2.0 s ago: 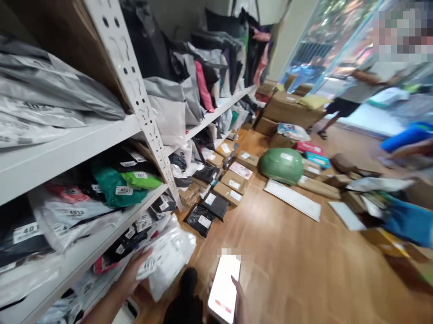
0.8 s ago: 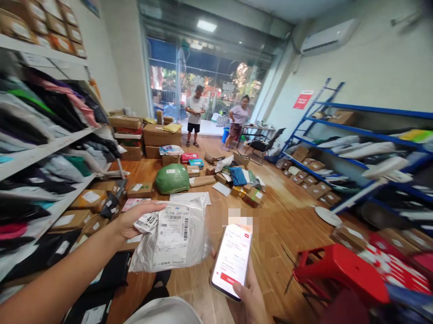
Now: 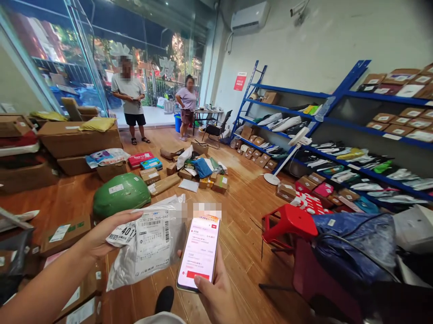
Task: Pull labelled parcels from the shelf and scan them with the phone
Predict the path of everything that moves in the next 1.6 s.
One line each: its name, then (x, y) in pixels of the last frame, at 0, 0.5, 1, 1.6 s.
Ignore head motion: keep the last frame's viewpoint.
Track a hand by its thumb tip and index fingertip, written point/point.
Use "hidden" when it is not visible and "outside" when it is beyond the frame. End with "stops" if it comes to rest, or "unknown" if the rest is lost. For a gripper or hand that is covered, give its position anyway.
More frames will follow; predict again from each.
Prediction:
smartphone: (199, 253) (194, 234) (188, 231) (187, 230)
white plastic parcel labelled 401: (147, 243) (149, 220) (147, 218) (145, 215)
left hand: (145, 215)/(152, 214) (148, 197)/(156, 199) (147, 194)/(154, 196) (145, 193)/(153, 194)
right hand: (198, 277)/(208, 234) (189, 246)/(204, 222) (183, 245)/(196, 218) (182, 242)/(198, 217)

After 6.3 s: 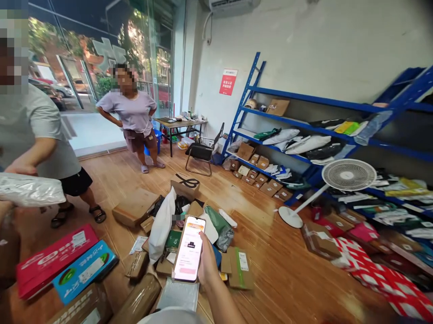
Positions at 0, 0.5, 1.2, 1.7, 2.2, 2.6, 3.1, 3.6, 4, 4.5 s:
smartphone: (190, 248) (181, 243) (184, 248) (201, 253) (211, 259) (209, 262) (212, 263) stops
right hand: (200, 229)/(194, 232) (191, 226)/(188, 229) (191, 228)/(188, 231) (208, 234)/(202, 235) (221, 242)/(213, 242) (221, 272)/(211, 246) (223, 274)/(214, 247) (221, 282)/(215, 245) (221, 277)/(215, 245) (215, 276)/(215, 246)

